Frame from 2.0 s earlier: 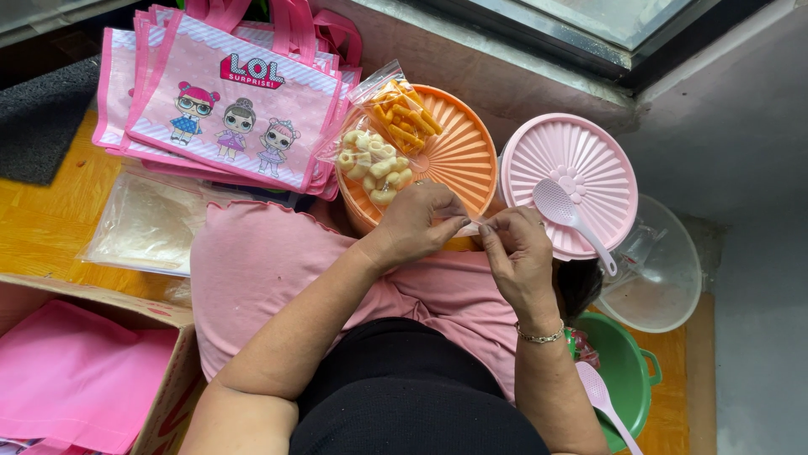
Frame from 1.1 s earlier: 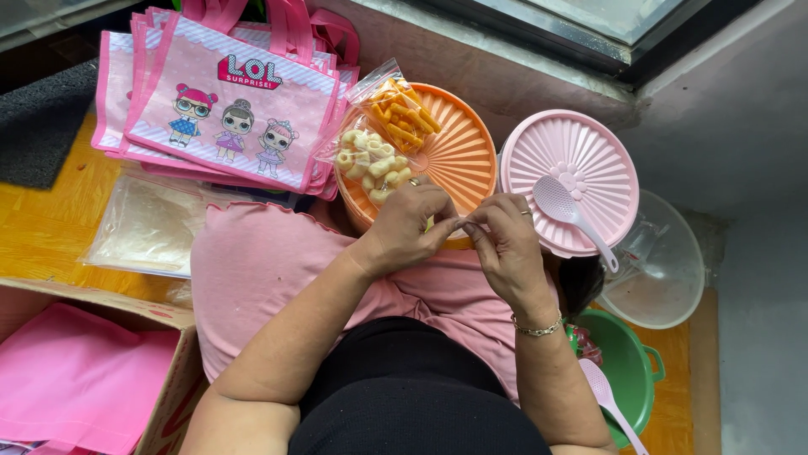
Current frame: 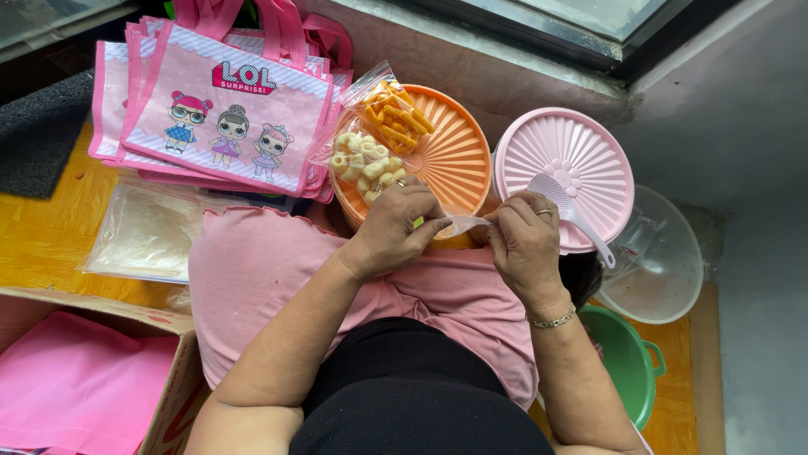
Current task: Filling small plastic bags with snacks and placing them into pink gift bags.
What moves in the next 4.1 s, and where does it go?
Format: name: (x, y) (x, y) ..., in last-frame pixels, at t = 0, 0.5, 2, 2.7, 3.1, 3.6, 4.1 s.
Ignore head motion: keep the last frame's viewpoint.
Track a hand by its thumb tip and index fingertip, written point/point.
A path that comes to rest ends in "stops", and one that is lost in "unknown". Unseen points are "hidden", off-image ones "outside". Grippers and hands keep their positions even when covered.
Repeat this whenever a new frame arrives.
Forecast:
small clear zip bag of jelly cups: (460, 226) (479, 248) (471, 240) (474, 229) (451, 214) (453, 201) (498, 201)
orange jelly cup: hidden (463, 255) (453, 238) (453, 228) (450, 211) (446, 192) hidden
left hand: (449, 220)/(436, 226) (470, 279)/(492, 215) (473, 259)/(475, 234) (474, 242)/(474, 227) (464, 188)/(478, 188) (447, 190)/(455, 158) (461, 206)/(470, 188)
right hand: (483, 219)/(489, 223) (514, 220)/(506, 244) (463, 205)/(466, 202) (512, 194)/(517, 207) (452, 244)/(468, 172) (483, 223)/(476, 208) (522, 217)/(532, 197)

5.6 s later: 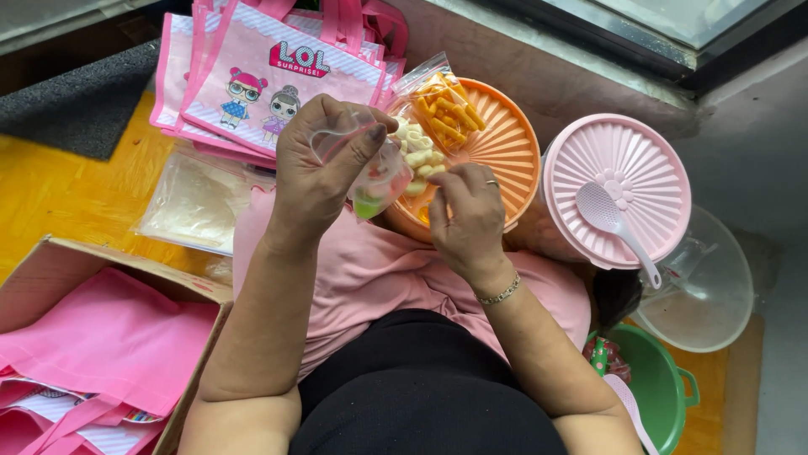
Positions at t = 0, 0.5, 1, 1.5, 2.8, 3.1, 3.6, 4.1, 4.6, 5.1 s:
small clear zip bag of jelly cups: (366, 164) (419, 185) (478, 194) (480, 195) (483, 203) (486, 205) (486, 207) (478, 215) stops
orange jelly cup: hidden hidden (559, 175) (507, 186) (476, 199) (478, 204) (484, 200) hidden hidden hidden
left hand: (390, 128)/(365, 141) (448, 180)/(423, 176) (505, 202)/(482, 189) (498, 197)/(486, 186) (497, 204)/(498, 140) (491, 188)/(497, 175) (488, 190)/(485, 171) (494, 200)/(494, 199) (499, 201)/(498, 197) (503, 211)/(501, 203)
right hand: (441, 188)/(433, 174) (446, 201)/(454, 188) (532, 172)/(555, 155) (492, 188)/(508, 167) (511, 198)/(517, 180) (512, 189)/(518, 183) (523, 196)/(526, 192) (497, 202)/(502, 199) (505, 200)/(509, 203) (508, 208)/(516, 213)

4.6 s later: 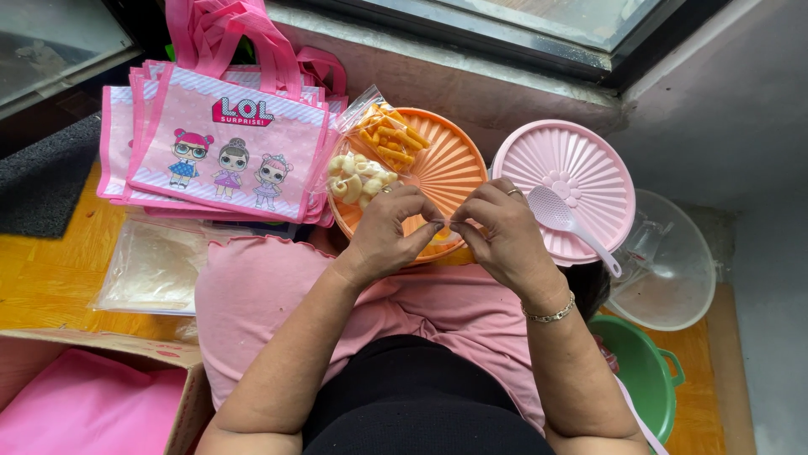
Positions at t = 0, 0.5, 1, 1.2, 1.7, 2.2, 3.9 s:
small clear zip bag of jelly cups: (443, 234) (443, 236) (446, 242) (449, 245) (458, 256) (427, 174) (413, 183)
left hand: (444, 223)/(443, 219) (450, 231)/(447, 224) (450, 234)/(445, 237) (444, 231)/(443, 233) (444, 224)/(442, 223) (415, 168)/(419, 173) (176, 184)/(134, 192)
right hand: (452, 220)/(455, 223) (456, 228)/(464, 232) (467, 240)/(479, 246) (475, 238)/(480, 242) (483, 219)/(478, 229) (488, 217)/(478, 214) unknown

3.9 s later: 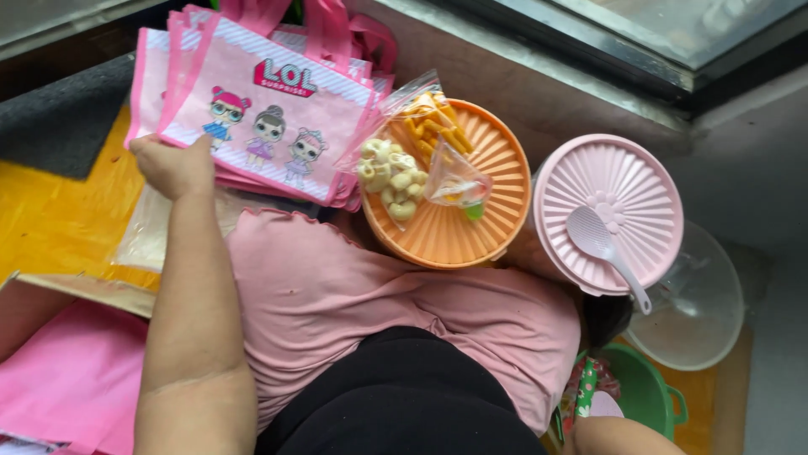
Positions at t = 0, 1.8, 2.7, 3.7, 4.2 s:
pink LOL gift bag: (268, 111) hidden (561, 229) stops
brown feather duster: (605, 316) (605, 316) (667, 282) (655, 258) (653, 244)
pink plastic rice spoon: (606, 407) (646, 432) (681, 453) stops

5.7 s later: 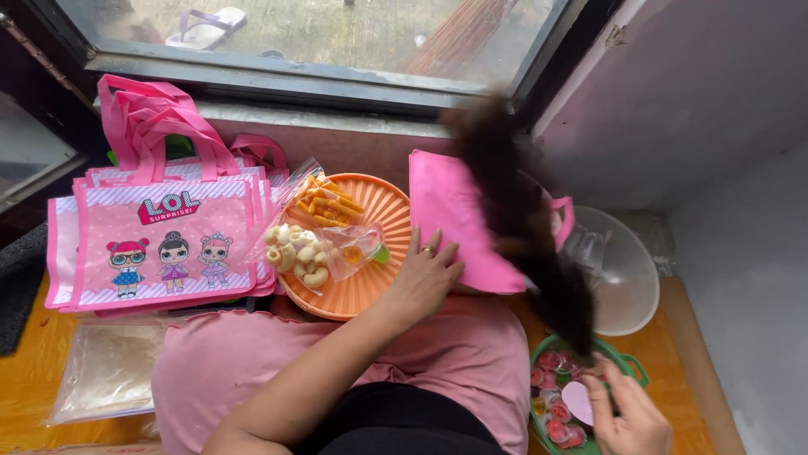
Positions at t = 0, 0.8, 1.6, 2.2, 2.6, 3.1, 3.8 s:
brown feather duster: (528, 227) (582, 234) (500, 298) (581, 293) (621, 231) (569, 220) (588, 238)
left hand: (450, 276)/(459, 271) (447, 288)/(443, 284) (414, 239)/(415, 239) (420, 239)/(422, 244) (487, 278)/(460, 259) (523, 245)/(485, 223) (477, 227)/(474, 236)
right hand: (595, 378)/(602, 358) (616, 338)/(627, 331) (633, 421)/(631, 399) (683, 422)/(693, 408) (653, 384)/(645, 380) (607, 366)/(599, 362) (627, 378)/(627, 376)

